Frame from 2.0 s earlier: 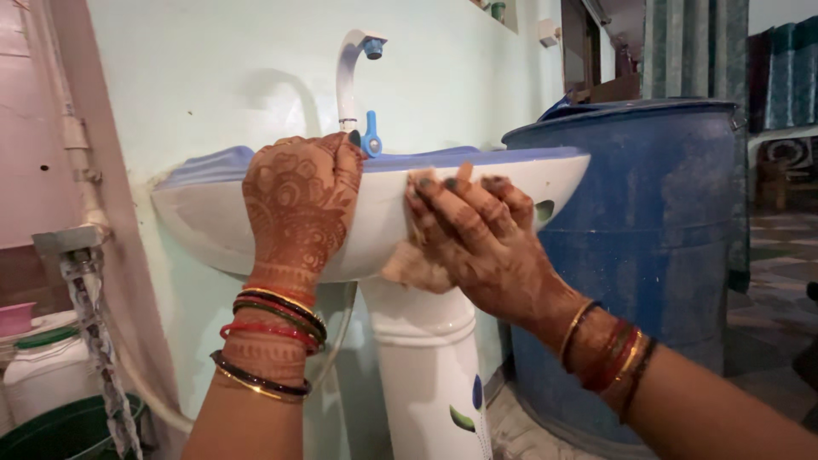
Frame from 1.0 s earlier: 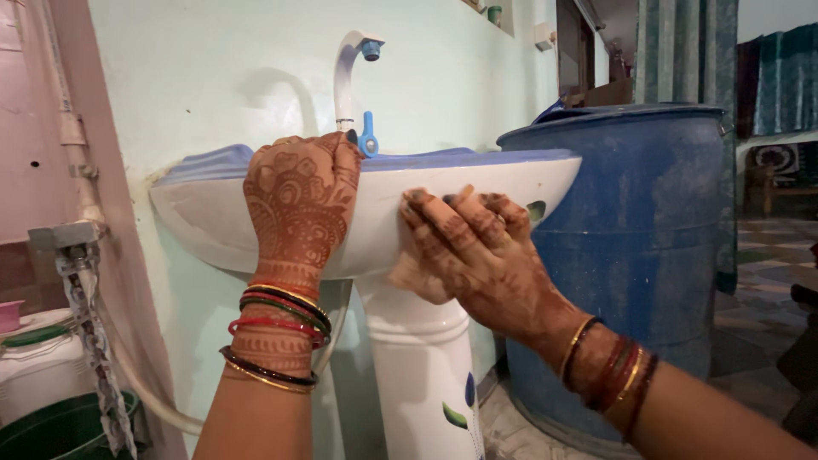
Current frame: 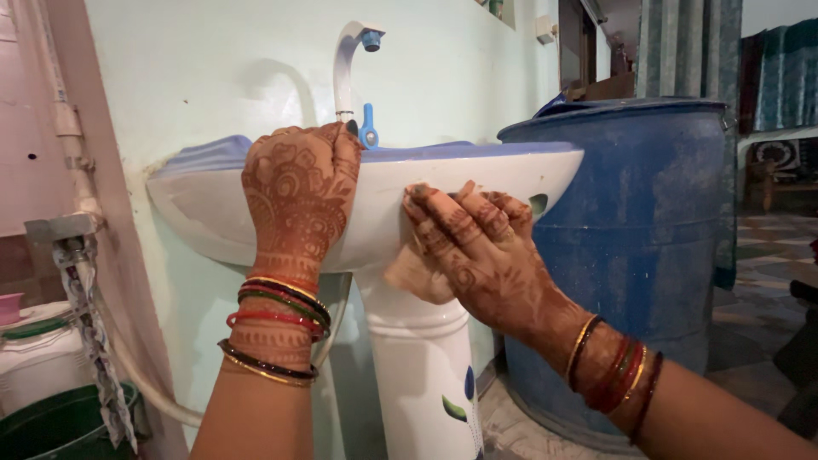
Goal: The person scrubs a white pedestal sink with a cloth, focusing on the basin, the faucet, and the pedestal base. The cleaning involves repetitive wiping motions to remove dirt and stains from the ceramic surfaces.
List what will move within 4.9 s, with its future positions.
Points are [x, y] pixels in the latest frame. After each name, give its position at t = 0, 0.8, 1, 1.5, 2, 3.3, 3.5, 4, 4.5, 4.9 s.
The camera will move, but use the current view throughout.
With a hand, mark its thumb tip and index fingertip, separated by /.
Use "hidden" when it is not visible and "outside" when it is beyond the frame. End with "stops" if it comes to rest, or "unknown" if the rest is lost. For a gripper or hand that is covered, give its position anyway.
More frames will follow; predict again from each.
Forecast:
small peach cleaning cloth: [419, 262] [422, 257] [415, 256] [404, 265] [384, 271] [384, 272] [395, 269] [390, 272] [446, 247] [424, 213]
left hand: [345, 129]/[343, 148] [345, 132]/[342, 151] [346, 131]/[342, 147] [345, 133]/[341, 146] [352, 138]/[344, 153] [352, 144]/[342, 156] stops
right hand: [438, 248]/[410, 199] [443, 241]/[419, 188] [449, 247]/[430, 185] [430, 257]/[413, 197] [416, 257]/[400, 196] [416, 259]/[390, 200] [416, 267]/[386, 209] [412, 267]/[378, 213] [463, 230]/[452, 156] [436, 212]/[442, 147]

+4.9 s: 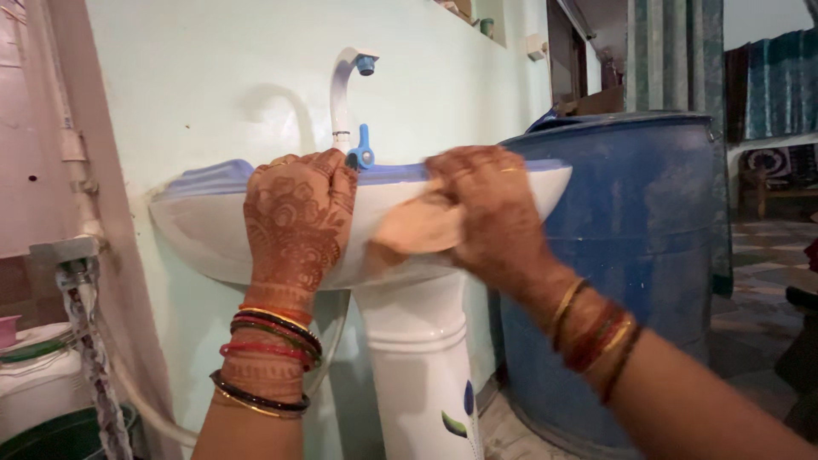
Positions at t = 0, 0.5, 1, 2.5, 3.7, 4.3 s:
small peach cleaning cloth: [419, 226] [499, 161] [475, 217] [377, 268] [452, 225] [407, 192]
left hand: [347, 166]/[340, 169] [346, 168]/[340, 172] [417, 239]/[400, 190] [313, 184]/[324, 183] [315, 193]/[324, 184] [345, 185]/[338, 186]
right hand: [431, 225]/[434, 164] [508, 161]/[501, 152] [486, 233]/[478, 181] [398, 291]/[350, 285] [460, 262]/[407, 277] [418, 199]/[416, 170]

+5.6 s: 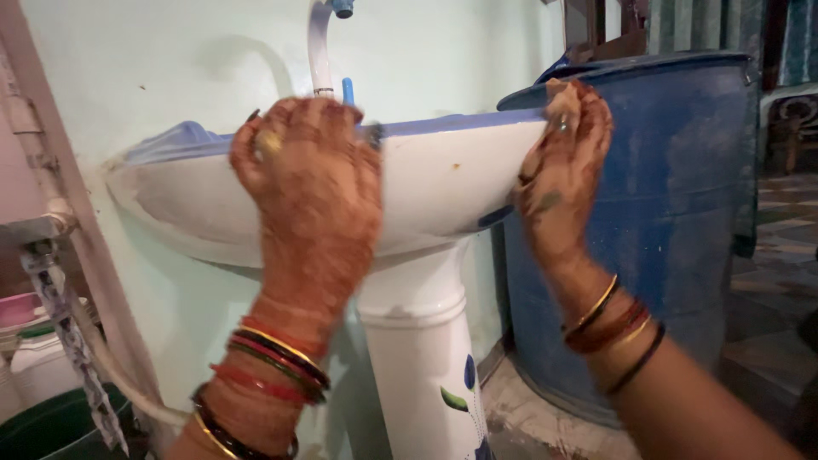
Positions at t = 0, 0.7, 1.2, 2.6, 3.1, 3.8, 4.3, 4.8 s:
small peach cleaning cloth: [560, 100] [592, 143] [482, 241] [394, 285] [370, 301] [425, 280] hidden hidden
left hand: [376, 153]/[361, 114] [410, 268]/[456, 231] [402, 276]/[445, 241] [354, 331]/[359, 317] [336, 352]/[343, 340] [370, 383]/[367, 360] [356, 357]/[374, 354] [347, 357]/[370, 350]
right hand: [537, 132]/[570, 85] [598, 136]/[580, 126] [493, 223]/[488, 228] [412, 305]/[397, 283] [381, 346]/[359, 319] [416, 313]/[384, 297] [433, 390]/[396, 384] [399, 342]/[370, 327]

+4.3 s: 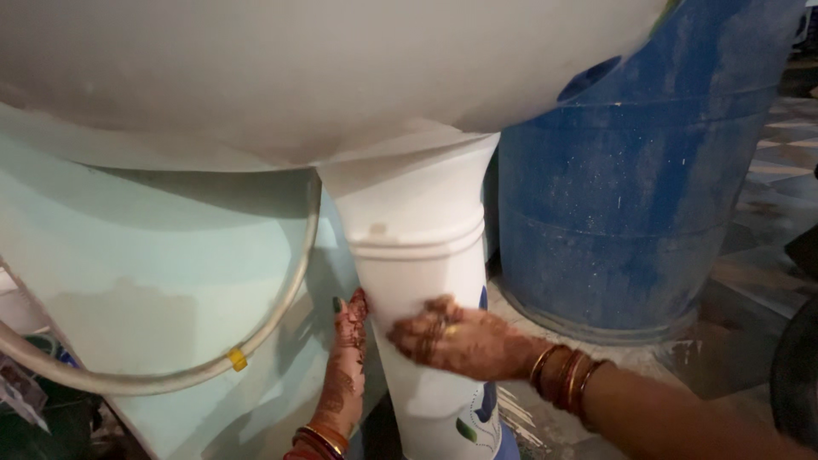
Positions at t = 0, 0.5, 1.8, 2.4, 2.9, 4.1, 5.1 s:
small peach cleaning cloth: hidden hidden [477, 293] [492, 256] hidden hidden hidden
left hand: [337, 305]/[360, 299] [325, 306]/[355, 295] [431, 327]/[383, 272] [465, 256]/[484, 206] [468, 249]/[485, 200] [487, 335]/[494, 292] [490, 318]/[495, 282]
right hand: [440, 343]/[392, 337] [396, 285]/[356, 265] [471, 309]/[492, 273] [497, 253]/[496, 244] [491, 158]/[476, 150] [493, 333]/[483, 324] [484, 381]/[472, 374]

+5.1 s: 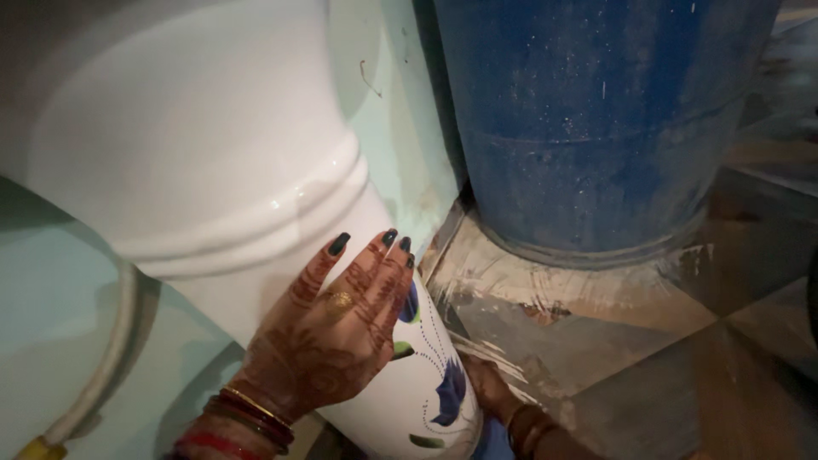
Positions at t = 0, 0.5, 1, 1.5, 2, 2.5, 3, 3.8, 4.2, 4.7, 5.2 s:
small peach cleaning cloth: hidden [423, 276] [455, 353] hidden hidden hidden hidden hidden [411, 267] [183, 83] [21, 126]
left hand: [398, 330]/[400, 269] [395, 331]/[395, 275] [397, 329]/[399, 277] [447, 360]/[476, 307] [454, 380]/[474, 333] [455, 383]/[472, 339] [457, 385]/[471, 345] [456, 382]/[472, 314] [205, 374]/[279, 268] outside/[16, 248] outside
right hand: [448, 365]/[434, 358] [441, 356]/[432, 288] [457, 384]/[455, 343] [435, 344]/[435, 311] [462, 370]/[452, 353] [484, 384]/[470, 375] [467, 375]/[454, 360] [475, 374]/[456, 315] [421, 295]/[425, 266] [182, 261]/[99, 166] [169, 273]/[156, 250]

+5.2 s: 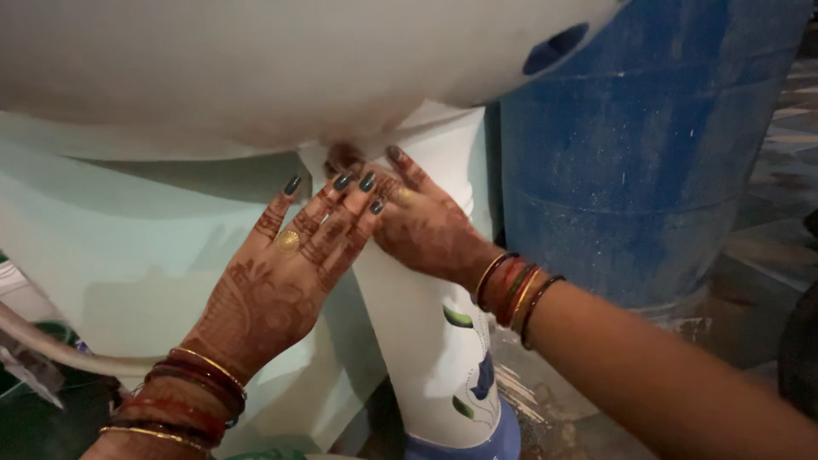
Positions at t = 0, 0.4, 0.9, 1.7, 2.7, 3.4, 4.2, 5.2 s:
small peach cleaning cloth: [345, 158] [416, 267] [436, 30] outside outside outside outside outside
left hand: [323, 265]/[369, 211] [310, 248]/[360, 186] outside outside unknown
right hand: [385, 234]/[376, 223] [451, 290]/[414, 292] [456, 31]/outside outside unknown

